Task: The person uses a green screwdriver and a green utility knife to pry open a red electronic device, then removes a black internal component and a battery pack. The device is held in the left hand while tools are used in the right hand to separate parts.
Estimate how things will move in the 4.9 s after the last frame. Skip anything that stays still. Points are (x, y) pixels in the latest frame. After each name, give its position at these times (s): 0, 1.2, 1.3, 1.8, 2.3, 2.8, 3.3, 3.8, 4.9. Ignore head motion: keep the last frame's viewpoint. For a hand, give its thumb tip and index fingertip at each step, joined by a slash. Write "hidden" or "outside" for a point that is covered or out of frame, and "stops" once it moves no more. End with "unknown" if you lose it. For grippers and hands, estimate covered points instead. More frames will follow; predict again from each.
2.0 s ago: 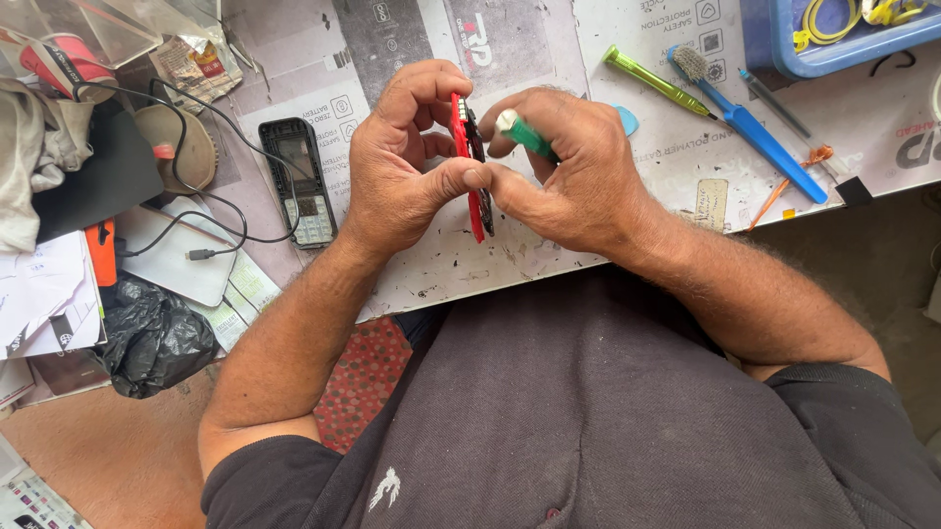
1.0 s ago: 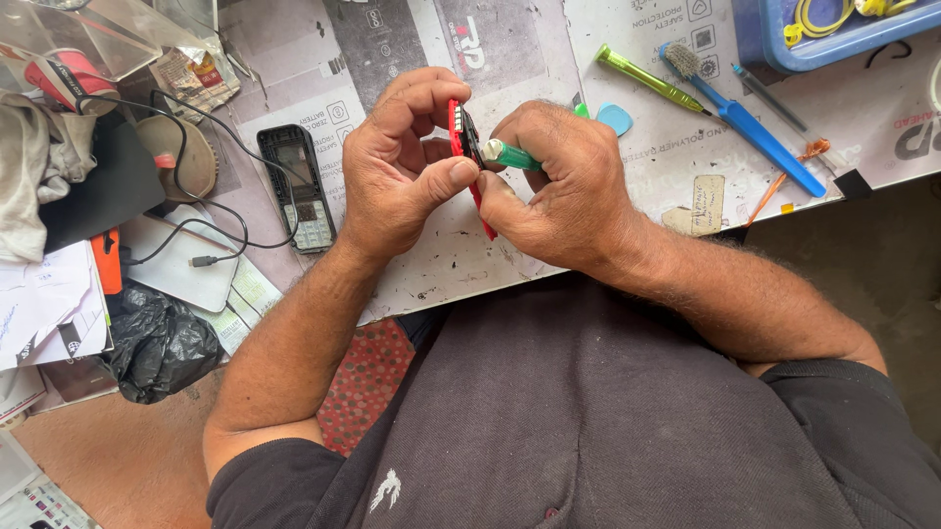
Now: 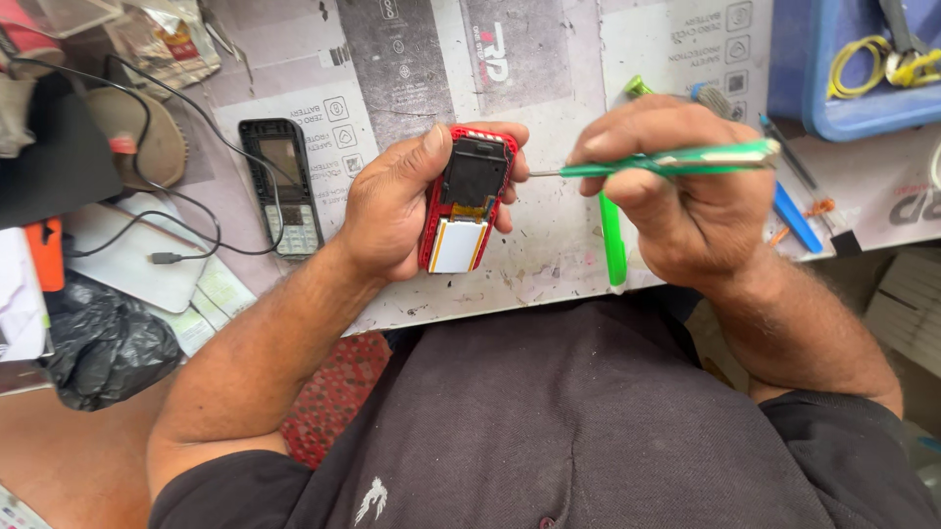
red phone body with black internals: (468, 198) (468, 167) (469, 165) (486, 160) (496, 188) (500, 208) (502, 207) (506, 209) (513, 205)
translucent green screwdriver: (654, 163) (652, 95) (656, 97) (665, 98) (676, 101) (679, 113) stops
left hand: (432, 124)/(518, 135) (430, 95)/(518, 132) (431, 102)/(514, 134) (444, 150)/(516, 141) (476, 229)/(527, 171) (492, 265)/(532, 188) (499, 259)/(539, 181) (498, 260)/(538, 183) (504, 255)/(547, 179)
right hand: (617, 185)/(597, 149) (625, 108)/(634, 73) (631, 111)/(633, 77) (652, 113)/(644, 80) (631, 138)/(638, 100) (629, 154)/(634, 113) stops

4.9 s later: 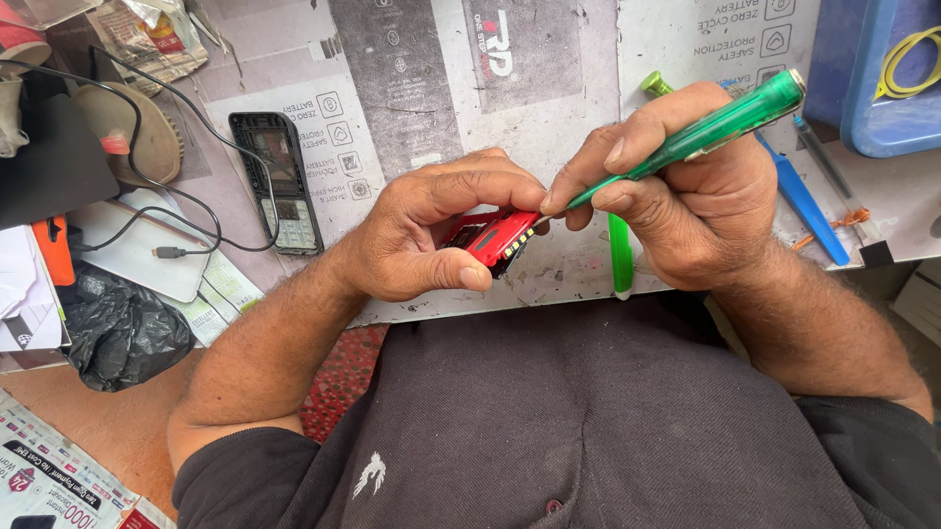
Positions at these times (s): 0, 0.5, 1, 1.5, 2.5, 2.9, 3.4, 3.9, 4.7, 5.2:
red phone body with black internals: (493, 240) (492, 239) (491, 236) (491, 236) (486, 240) (487, 242) (481, 246) (464, 242) (480, 237) (464, 226)
translucent green screwdriver: (670, 153) (672, 159) (668, 151) (665, 150) (668, 175) (664, 181) (681, 188) (658, 198) (684, 247) (595, 255)
left hand: (480, 295)/(531, 209) (478, 295)/(530, 212) (475, 290)/(531, 209) (477, 288)/(529, 209) (478, 293)/(527, 207) (480, 297)/(530, 212) (483, 305)/(528, 214) (474, 314)/(503, 205) (462, 258)/(527, 186) (426, 159)/(523, 137)
right hand: (616, 191)/(623, 151) (609, 197)/(623, 155) (607, 193)/(621, 151) (603, 190)/(617, 148) (610, 216)/(629, 168) (602, 221)/(625, 175) (605, 227)/(635, 180) (596, 231)/(624, 193) (610, 267)/(645, 225) (523, 236)/(576, 220)

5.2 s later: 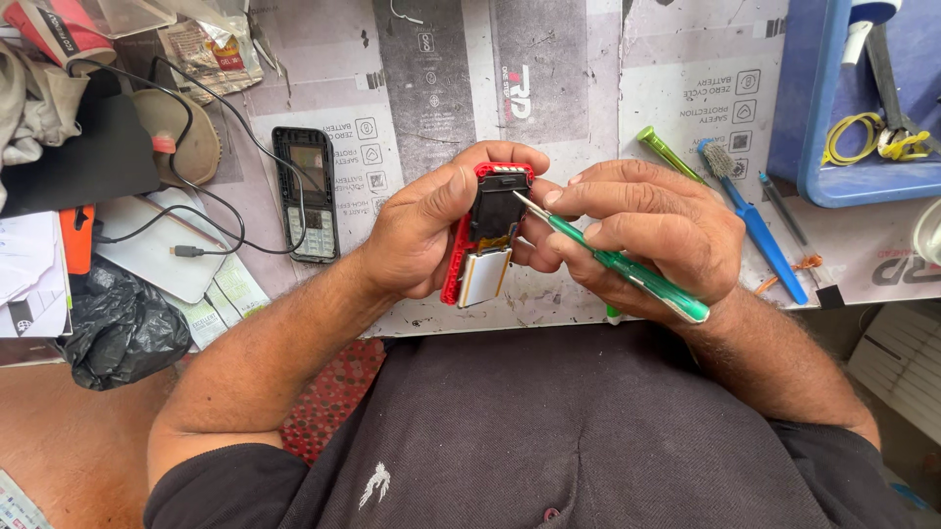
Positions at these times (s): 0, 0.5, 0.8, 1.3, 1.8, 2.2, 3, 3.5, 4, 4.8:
red phone body with black internals: (487, 234) (472, 221) (462, 210) (467, 200) (470, 200) (464, 202) (466, 203) (470, 197) (453, 207) (459, 218)
translucent green screwdriver: (610, 257) (612, 232) (610, 231) (606, 238) (603, 241) (600, 237) (596, 241) (590, 244) (684, 74) (568, 38)
green utility knife: (612, 310) (612, 310) (612, 310) (612, 310) (612, 310) (612, 310) (612, 310) (612, 310) (612, 310) (617, 263)
left hand: (462, 169)/(542, 161) (445, 138)/(528, 149) (439, 127)/(517, 142) (446, 126)/(522, 144) (454, 127)/(523, 150) (446, 128)/(518, 147) (456, 138)/(513, 150) (459, 137)/(515, 147) (436, 142)/(494, 149) (445, 145)/(505, 149)
right hand: (544, 241)/(596, 224) (537, 193)/(576, 179) (536, 181)/(572, 158) (530, 189)/(561, 149) (531, 188)/(559, 149) (526, 185)/(555, 147) (527, 185)/(557, 153) (529, 189)/(551, 163) (634, 98)/(688, 46) (613, 259)/(595, 221)

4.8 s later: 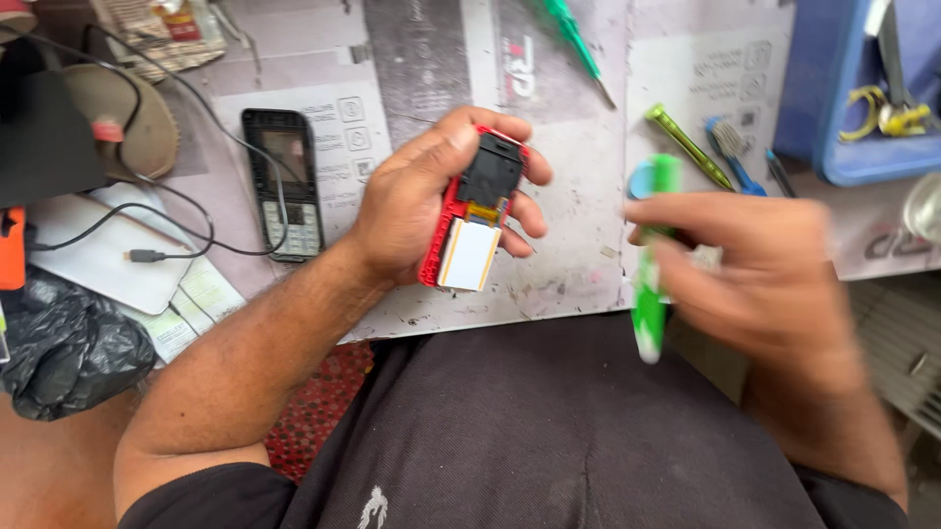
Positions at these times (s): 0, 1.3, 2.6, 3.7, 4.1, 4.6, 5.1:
red phone body with black internals: (475, 209) (479, 179) (479, 180) (487, 184) (536, 153) (514, 171) (518, 149)
green utility knife: (656, 253) (635, 106) (631, 106) (618, 145) (700, 160) (677, 162) (656, 141)
left hand: (461, 124)/(524, 128) (475, 93)/(547, 109) (476, 93)/(545, 115) (503, 120)/(505, 135) (545, 164)/(533, 138) (527, 230)/(485, 135) (505, 206)/(508, 122)
right hand: (653, 249)/(633, 208) (572, 108)/(561, 81) (563, 105)/(556, 85) (551, 137)/(543, 114) (627, 147)/(632, 118) (627, 157)/(622, 123) (625, 156)/(614, 117)

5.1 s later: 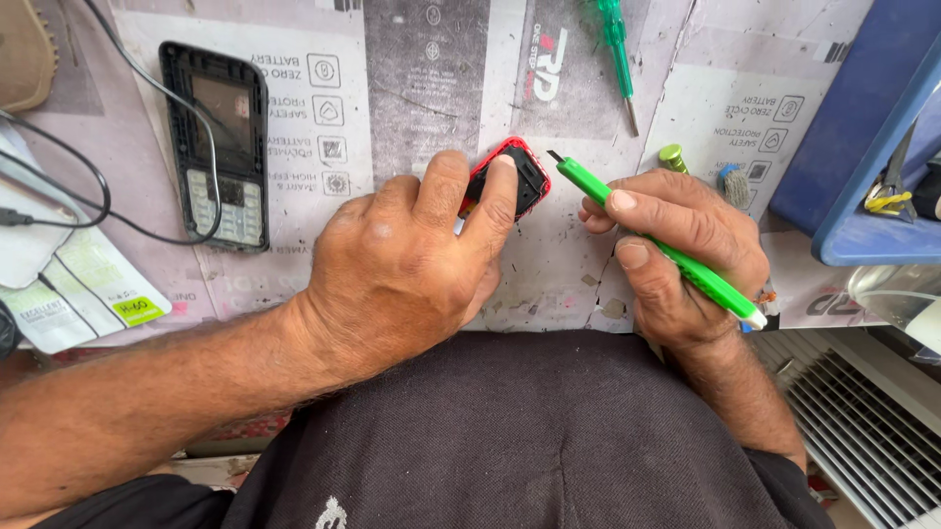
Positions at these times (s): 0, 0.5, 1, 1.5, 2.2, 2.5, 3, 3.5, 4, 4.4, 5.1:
red phone body with black internals: (503, 188) (494, 164) (494, 165) (488, 169) (489, 167) (490, 163) stops
green utility knife: (657, 240) (639, 230) (628, 230) (612, 237) (622, 231) (618, 232) (630, 228) stops
left hand: (477, 242)/(499, 162) (483, 225)/(496, 127) (482, 228)/(495, 134) (483, 221)/(492, 124) (483, 221)/(491, 130) (484, 223)/(491, 132) (481, 222)/(492, 129) stops
right hand: (620, 239)/(617, 195) (601, 200)/(607, 177) (585, 203)/(593, 179) (569, 196)/(571, 171) (577, 199)/(584, 174) (580, 198)/(581, 170) (588, 201)/(598, 171) (583, 196)/(589, 164) (586, 195)/(590, 164) (582, 187)/(589, 159) (585, 181)/(588, 163)

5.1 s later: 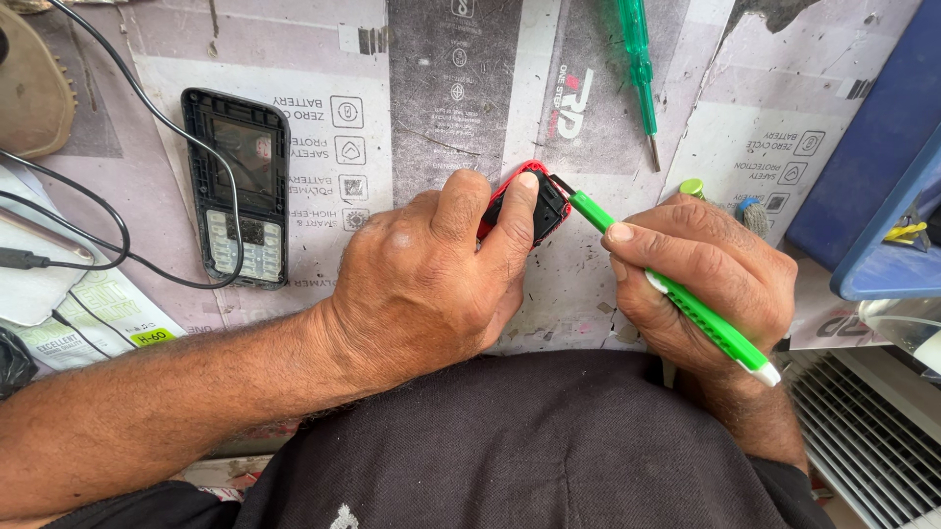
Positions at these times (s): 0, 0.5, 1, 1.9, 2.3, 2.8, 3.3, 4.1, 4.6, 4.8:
green utility knife: (666, 281) (664, 290) (661, 294) (671, 304) (678, 308) (679, 303) (690, 301) (672, 274) (665, 279) (663, 282)
left hand: (509, 263)/(526, 177) (507, 258)/(523, 179) (505, 256)/(524, 179) (505, 246)/(521, 175) (508, 247)/(521, 175) (508, 253)/(524, 175) (505, 247)/(523, 175) (508, 244)/(524, 170) stops
right hand: (617, 234)/(624, 223) (612, 244)/(624, 233) (618, 247)/(624, 235) (623, 256)/(629, 244) (626, 263)/(632, 252) (622, 269)/(631, 249) (635, 266)/(646, 243) (615, 238)/(627, 217) (607, 236)/(620, 225) (609, 238)/(622, 230)

